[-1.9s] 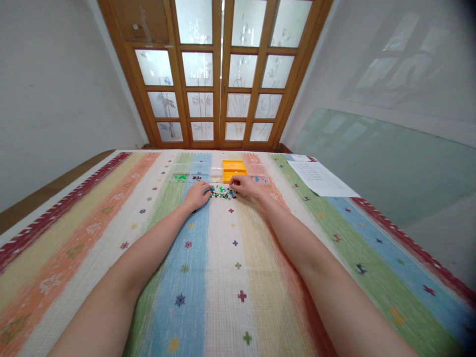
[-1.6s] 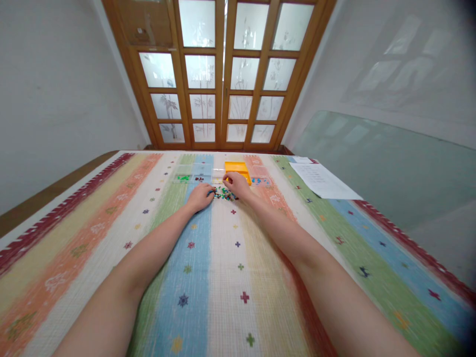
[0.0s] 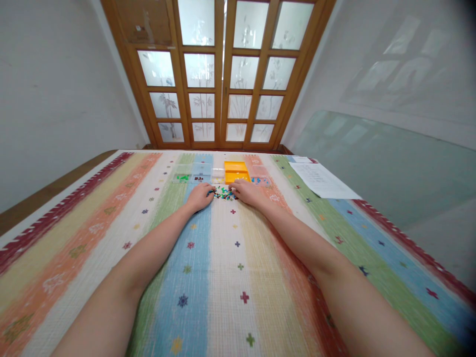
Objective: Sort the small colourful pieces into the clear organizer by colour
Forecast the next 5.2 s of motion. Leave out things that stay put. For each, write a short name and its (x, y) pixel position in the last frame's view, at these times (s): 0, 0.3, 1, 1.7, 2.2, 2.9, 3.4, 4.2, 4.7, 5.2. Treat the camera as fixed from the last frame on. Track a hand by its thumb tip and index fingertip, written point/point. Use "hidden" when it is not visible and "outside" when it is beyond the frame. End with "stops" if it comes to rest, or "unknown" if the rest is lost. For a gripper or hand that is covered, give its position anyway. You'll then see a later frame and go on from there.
small green piece: hidden hidden hidden hidden hidden hidden hidden (210, 193) (202, 180) (179, 174)
left hand: (213, 194)/(217, 192) (213, 194)/(217, 192) (209, 190)/(214, 189) (207, 191)/(211, 190) (211, 192)/(213, 192) (211, 190)/(214, 190) (206, 190)/(214, 188) (210, 195)/(212, 195) (201, 184)/(202, 183) (178, 175)/(179, 172)
right hand: (234, 191)/(230, 191) (234, 191)/(231, 192) (232, 187)/(230, 187) (225, 180)/(224, 178) (234, 191)/(232, 191) (232, 193)/(229, 193) stops

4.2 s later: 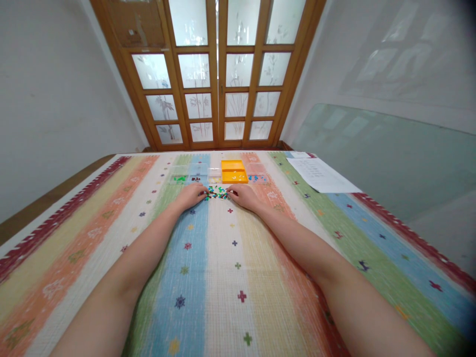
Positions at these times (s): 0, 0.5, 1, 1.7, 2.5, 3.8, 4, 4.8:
small green piece: (207, 193) (199, 180) (176, 175) hidden hidden hidden hidden hidden
small dark piece: hidden hidden hidden (204, 197) (196, 178) hidden hidden hidden
left hand: (207, 195)/(210, 195) (197, 185)/(199, 184) (175, 176)/(176, 174) (202, 201)/(205, 200) (195, 181)/(194, 180) (205, 195)/(207, 195) (209, 195)/(209, 196) (213, 199)/(216, 198)

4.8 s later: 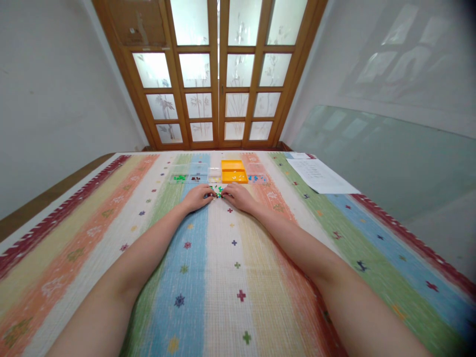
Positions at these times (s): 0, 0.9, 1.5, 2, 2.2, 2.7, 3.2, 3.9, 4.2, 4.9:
small blue piece: hidden hidden (236, 189) (251, 174) (258, 172) hidden hidden hidden hidden hidden
small green piece: hidden hidden hidden hidden (208, 192) (198, 179) (176, 175) hidden hidden hidden
small dark piece: hidden hidden hidden hidden hidden hidden hidden hidden (209, 192) (199, 179)
left hand: (212, 198)/(216, 198) (208, 194)/(208, 194) (202, 197)/(206, 196) (208, 197)/(208, 197) (207, 195)/(208, 196) (197, 183)/(198, 182) (176, 176)/(177, 174) (210, 193)/(212, 194) (208, 194)/(210, 195) (197, 183)/(199, 182)
right hand: (224, 195)/(221, 196) (239, 185)/(236, 186) (238, 191)/(236, 192) (254, 175)/(251, 175) (260, 174)/(256, 173) (255, 176)/(252, 175) (244, 182)/(240, 181) (244, 184)/(240, 184) stops

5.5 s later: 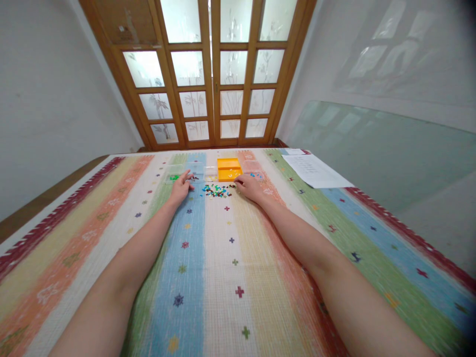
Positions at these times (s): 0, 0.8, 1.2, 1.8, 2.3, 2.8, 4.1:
small blue piece: hidden hidden hidden (220, 192) (228, 183) (257, 173) hidden
left hand: (190, 183)/(190, 170) (200, 196)/(202, 197) (203, 192)/(204, 192) (217, 192)/(216, 191) (215, 192)/(215, 193) (207, 196)/(211, 196) (215, 190)/(213, 189)
right hand: (237, 183)/(234, 184) (236, 184)/(233, 185) (236, 184)/(233, 186) (220, 194)/(220, 194) (229, 185)/(228, 185) (259, 171)/(258, 174) (225, 187)/(224, 187)

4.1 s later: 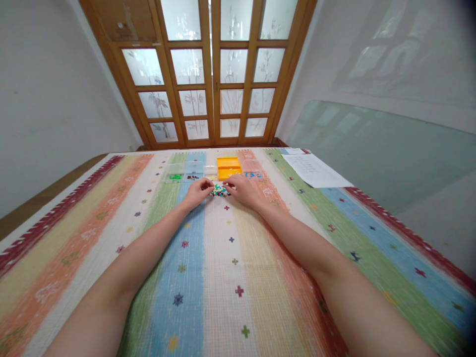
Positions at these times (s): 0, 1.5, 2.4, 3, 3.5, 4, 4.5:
left hand: (214, 189)/(213, 188) (210, 193)/(212, 194) (210, 196)/(213, 196) (207, 191)/(209, 193) (208, 196)/(211, 195) (210, 196)/(210, 197) (206, 190)/(207, 191)
right hand: (225, 186)/(224, 187) (242, 176)/(241, 175) (245, 177)/(243, 175) (244, 176)/(243, 174) (238, 178)/(236, 177) (223, 191)/(220, 191) (218, 199)/(216, 200)

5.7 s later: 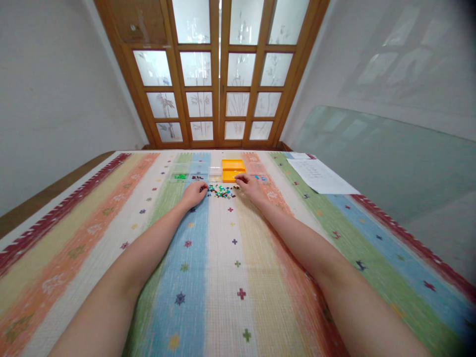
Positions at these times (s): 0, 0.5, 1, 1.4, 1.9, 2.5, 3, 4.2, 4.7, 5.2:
small green piece: hidden hidden hidden hidden hidden hidden hidden hidden (209, 188) (188, 175)
left hand: (206, 190)/(209, 191) (206, 190)/(209, 191) (206, 191)/(209, 191) (206, 190)/(209, 191) (205, 190)/(209, 190) (209, 196)/(210, 195) (209, 193)/(210, 193) (208, 192)/(211, 191) (209, 191)/(211, 190) (188, 179)/(189, 176)
right hand: (237, 180)/(235, 180) (242, 173)/(239, 173) (239, 172)/(236, 169) (240, 170)/(237, 168) (240, 174)/(237, 171) (239, 176)/(235, 175) (238, 177)/(234, 175) stops

